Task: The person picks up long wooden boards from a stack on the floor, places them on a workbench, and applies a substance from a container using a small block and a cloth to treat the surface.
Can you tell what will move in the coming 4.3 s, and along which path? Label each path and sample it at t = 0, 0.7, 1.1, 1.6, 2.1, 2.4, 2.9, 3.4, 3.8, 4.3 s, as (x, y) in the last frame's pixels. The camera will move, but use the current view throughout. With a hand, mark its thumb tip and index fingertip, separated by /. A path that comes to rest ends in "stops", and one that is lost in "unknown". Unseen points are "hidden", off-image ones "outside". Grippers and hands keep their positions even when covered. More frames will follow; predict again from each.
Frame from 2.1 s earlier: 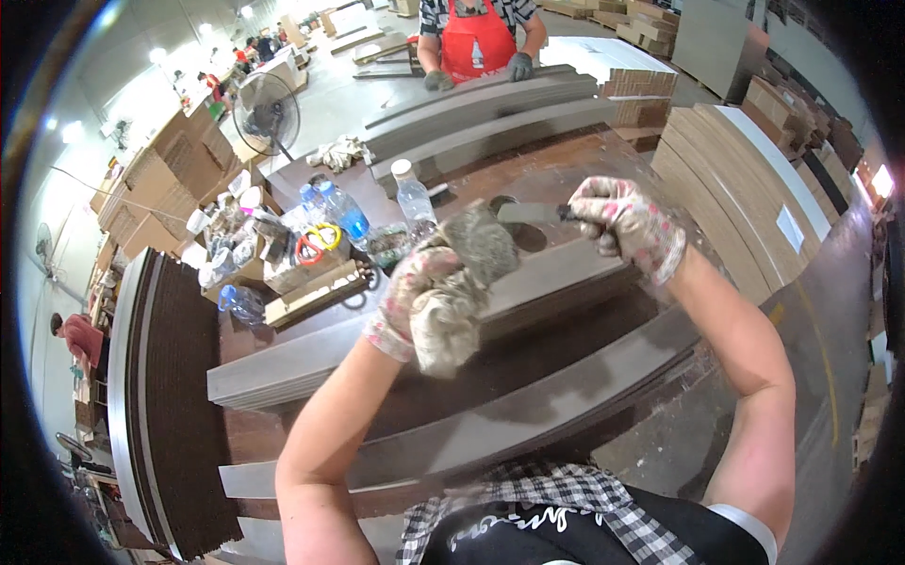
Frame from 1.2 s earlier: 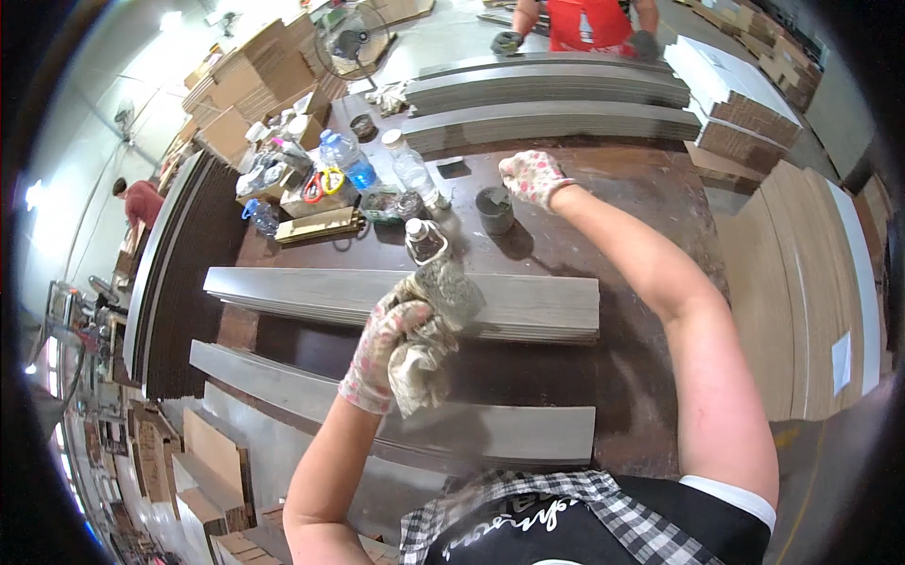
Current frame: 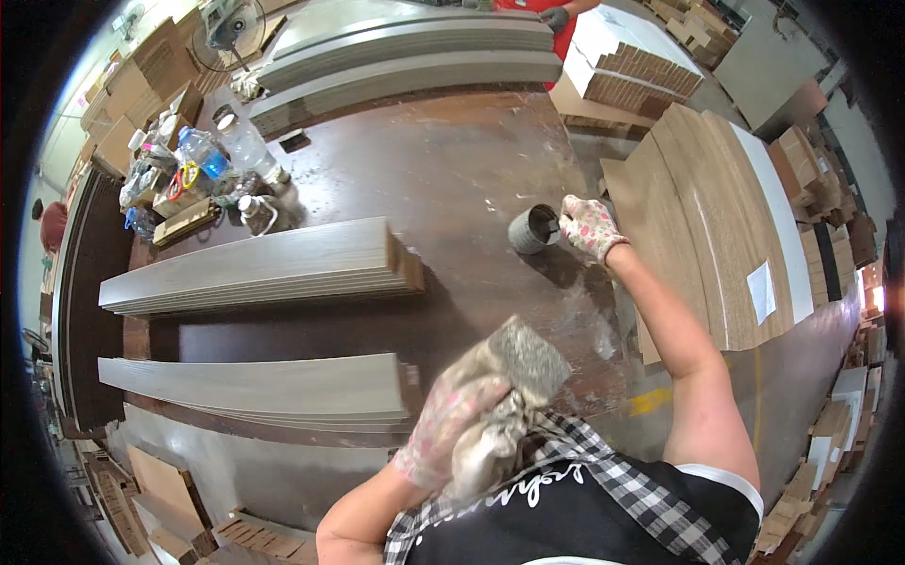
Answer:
gray-stained sponge block: (527, 362) (560, 275) (557, 274) (524, 254) (518, 241) (528, 244) (526, 258) (539, 290) (527, 277) (515, 267)
crumpled dirty white rag: (489, 449) (538, 312) (538, 310) (522, 317) (517, 300) (520, 304) (512, 318) (512, 343) stops
metal putty knife: (553, 225) (578, 221) (573, 221) (558, 212) (590, 233) (585, 231) (610, 244) (590, 245) (601, 255) (604, 230)
left hand: (500, 391)/(505, 338) (548, 296)/(550, 256) (544, 294)/(546, 259) (520, 267)/(521, 253) (507, 255)/(518, 247) (514, 257)/(525, 248) (509, 270)/(523, 264) (528, 296)/(537, 285) (517, 285)/(528, 273) (492, 278)/(511, 275)
right hand: (563, 216)/(568, 214) (565, 230)/(567, 229) (570, 226)/(569, 229) (566, 216)/(565, 218) (591, 260)/(591, 253) (588, 259)/(582, 252) (601, 263)/(598, 258) (586, 240)/(581, 241) (595, 252)/(591, 253) (595, 271)/(593, 257)

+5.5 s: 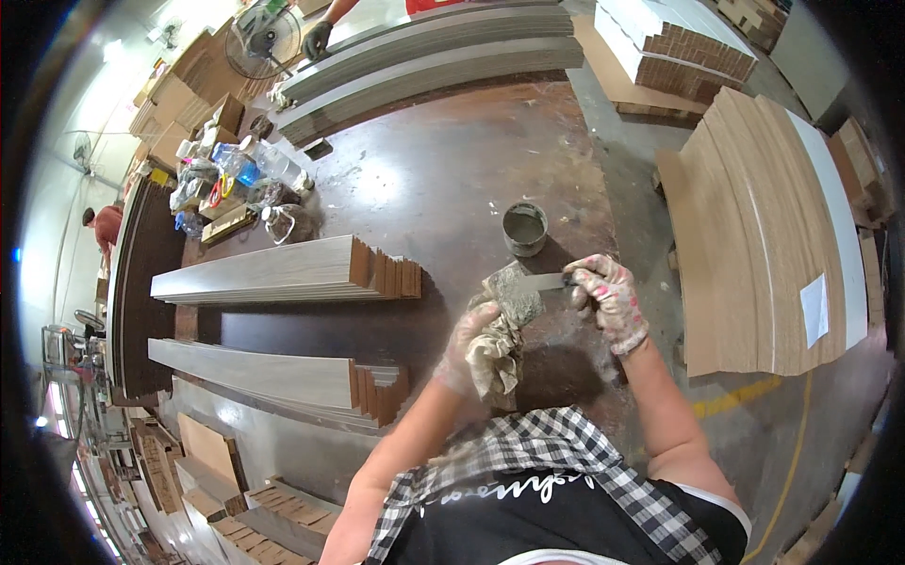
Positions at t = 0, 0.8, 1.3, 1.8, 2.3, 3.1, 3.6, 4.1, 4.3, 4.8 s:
gray-stained sponge block: (513, 294) (485, 309) (499, 329) (492, 346) (363, 420) (263, 382) (336, 446) (377, 432) (403, 432) (290, 400)
crumpled dirty white rag: (495, 359) (483, 370) (491, 389) (475, 413) (366, 490) (208, 380) (237, 332) (264, 330) (264, 333) (217, 353)
metal putty knife: (543, 281) (525, 212) (446, 164) (381, 147) stops
small cup of gray paste: (525, 229) (524, 228) (444, 181) (383, 163) stops
long gray wooden board: (240, 371) (240, 371) (240, 371) (240, 371) (240, 371) (240, 371) (277, 359) (291, 356) (288, 357) (236, 364)
left hand: (489, 305)/(509, 294) (470, 323)/(487, 316) (481, 346)/(497, 328) (465, 367)/(487, 330) (337, 450)/(341, 373) (204, 357)/(206, 343) (265, 347)/(285, 321) (289, 353)/(312, 335) (286, 364)/(315, 338) (218, 367)/(220, 326)
right hand: (582, 270)/(574, 269) (546, 220)/(557, 198) (458, 170)/(458, 164) (471, 216)/(458, 212) (371, 416)/(354, 370) (259, 395)/(258, 353) (338, 451)/(339, 423) (390, 439)/(392, 406) (420, 434)/(414, 408) (293, 418)/(296, 384)

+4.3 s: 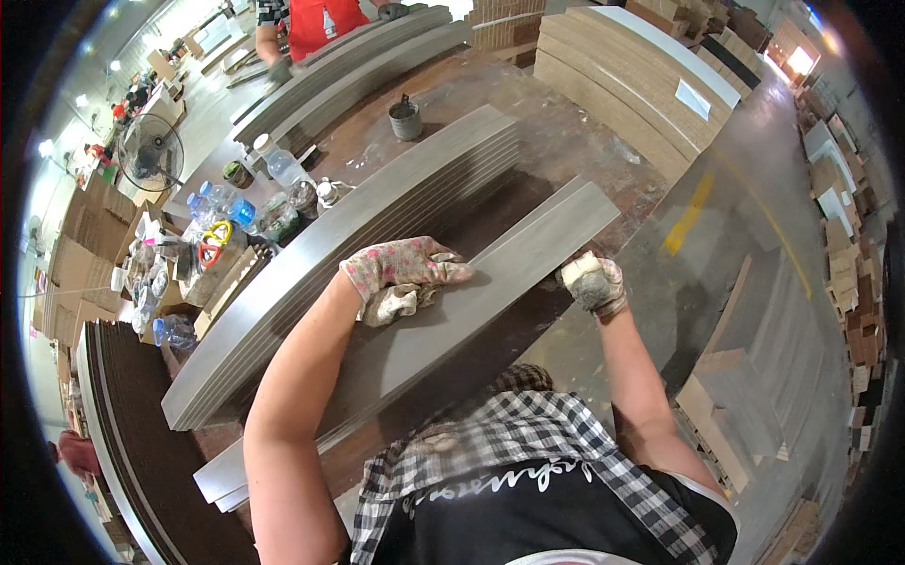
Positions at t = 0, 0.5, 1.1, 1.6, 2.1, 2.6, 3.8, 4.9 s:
gray-stained sponge block: (585, 281) (546, 237) (510, 224) (528, 168) (179, 460) (187, 470) (205, 464) (253, 424)
crumpled dirty white rag: (396, 302) (352, 369) (344, 442) (217, 538) (288, 517) (292, 512) (290, 514) (304, 521)
long gray wooden board: (424, 333) (396, 350) (297, 432) stops
left hand: (468, 279)/(454, 266) (360, 394)/(343, 316) (345, 427)/(311, 389) (198, 524)/(191, 517) (286, 505)/(252, 483) (295, 498)/(255, 481) (288, 496)/(259, 483) (301, 501)/(279, 488)
right hand: (599, 262)/(578, 248) (572, 231)/(550, 196) (517, 206)/(504, 180) (550, 155)/(532, 140) (183, 466)/(170, 446) (190, 482)/(184, 460) (210, 472)/(198, 450) (259, 436)/(250, 407)

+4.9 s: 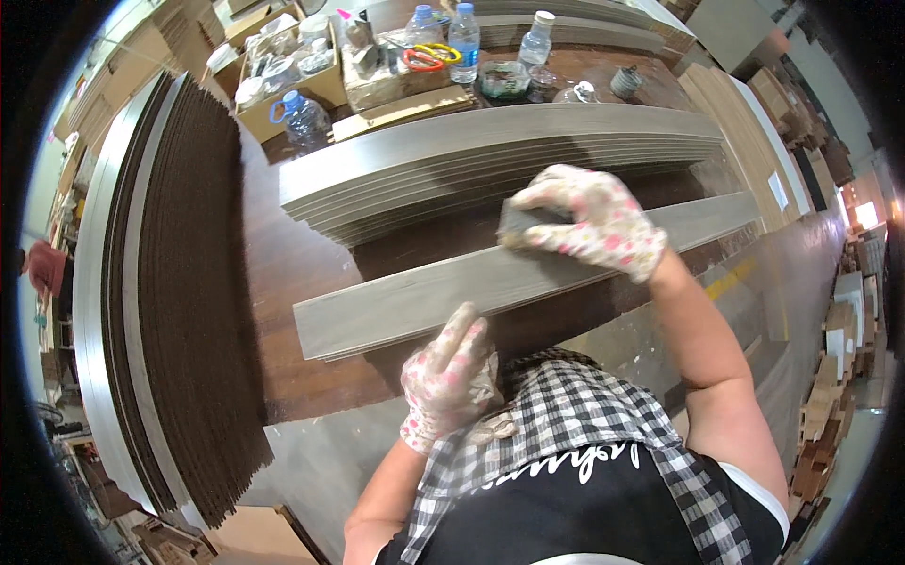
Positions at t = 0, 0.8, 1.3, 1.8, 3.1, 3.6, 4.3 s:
gray-stained sponge block: (526, 223) (635, 205) (658, 197) (667, 197) (759, 232) (746, 240) (538, 316)
crumpled dirty white rag: (485, 381) (531, 378) (628, 344) (660, 327) (658, 296) (669, 311) (450, 407)
left hand: (479, 356)/(483, 324) (528, 350)/(541, 314) (616, 327)/(639, 294) (648, 304)/(663, 271) (648, 285)/(662, 251) (661, 294)/(669, 263) (453, 392)/(458, 364)
right hand: (537, 238)/(537, 202) (623, 215)/(634, 197) (654, 207)/(659, 187) (669, 206)/(673, 189) (752, 236)/(765, 230) (737, 245)/(755, 237) (525, 330)/(553, 301)

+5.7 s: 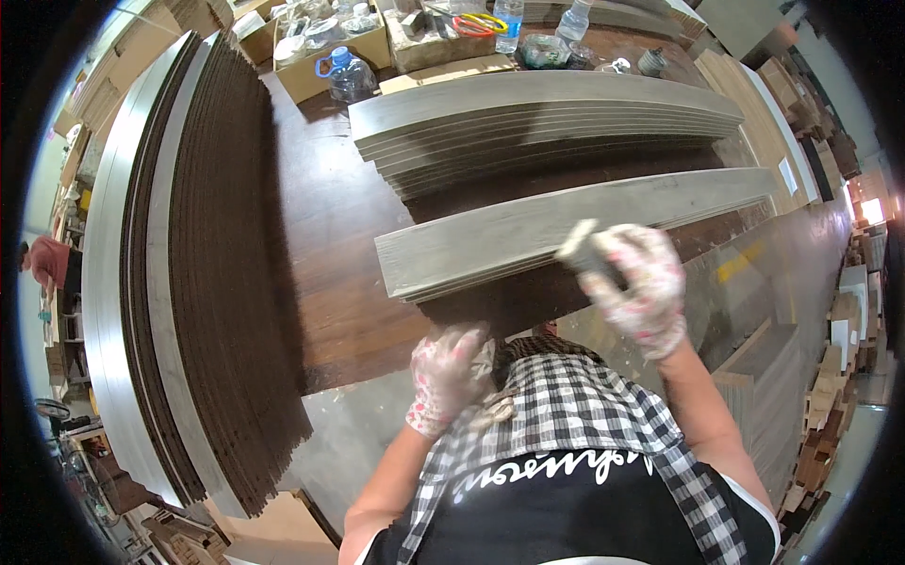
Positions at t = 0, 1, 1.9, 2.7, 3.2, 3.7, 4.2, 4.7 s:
gray-stained sponge block: (588, 253) (693, 221) (716, 163) (712, 164) (711, 167) stops
crumpled dirty white rag: (485, 362) (556, 331) (657, 233) (637, 212) (259, 298) (377, 298) (322, 309) (563, 224)
left hand: (483, 365)/(484, 330) (557, 328)/(570, 300) (649, 229)/(645, 201) (644, 215)/(638, 179) (250, 268)/(248, 256) (369, 300)/(356, 280) (317, 310)/(314, 293) (562, 218)/(548, 186)
right hand: (589, 271)/(603, 237) (692, 235)/(713, 213) (737, 165)/(724, 143) stops

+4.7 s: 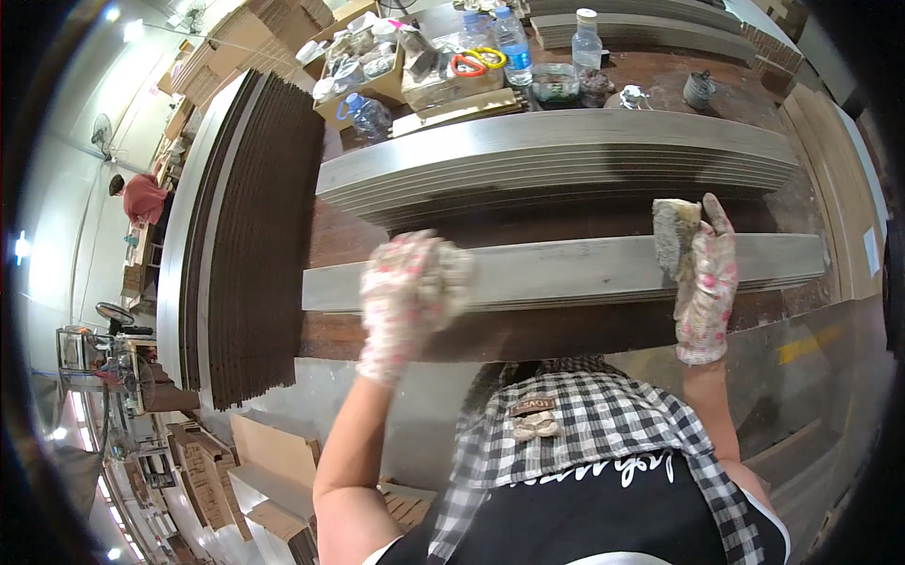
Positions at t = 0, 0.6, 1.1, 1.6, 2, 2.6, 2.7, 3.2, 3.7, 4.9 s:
gray-stained sponge block: (674, 236) (681, 233) (484, 271) (396, 291) hidden hidden hidden hidden hidden (798, 288)
crumpled dirty white rag: (448, 280) (603, 261) (413, 160) (669, 289) (802, 268) (765, 243) (785, 236) (785, 243) (587, 239) (507, 311)
long gray wooden board: (566, 268) (566, 268) (566, 268) (566, 268) (566, 268) (566, 268) (566, 268) (566, 268) (566, 268) (591, 278)
left hand: (451, 274)/(437, 244) (590, 265)/(585, 236) (417, 141)/(415, 118) (668, 304)/(712, 295) (803, 285)/(815, 273) (769, 244)/(773, 223) (787, 234)/(782, 218) (787, 235)/(779, 222) (576, 250)/(597, 225) (504, 296)/(533, 258)
right hand: (701, 233)/(703, 198) (708, 233)/(711, 200) (482, 292)/(487, 240) (388, 314)/(389, 271) (416, 310)/(413, 261) (470, 314)/(467, 256) (465, 317)/(462, 258) (440, 333)/(435, 262) (367, 315)/(372, 250) (813, 304)/(818, 280)

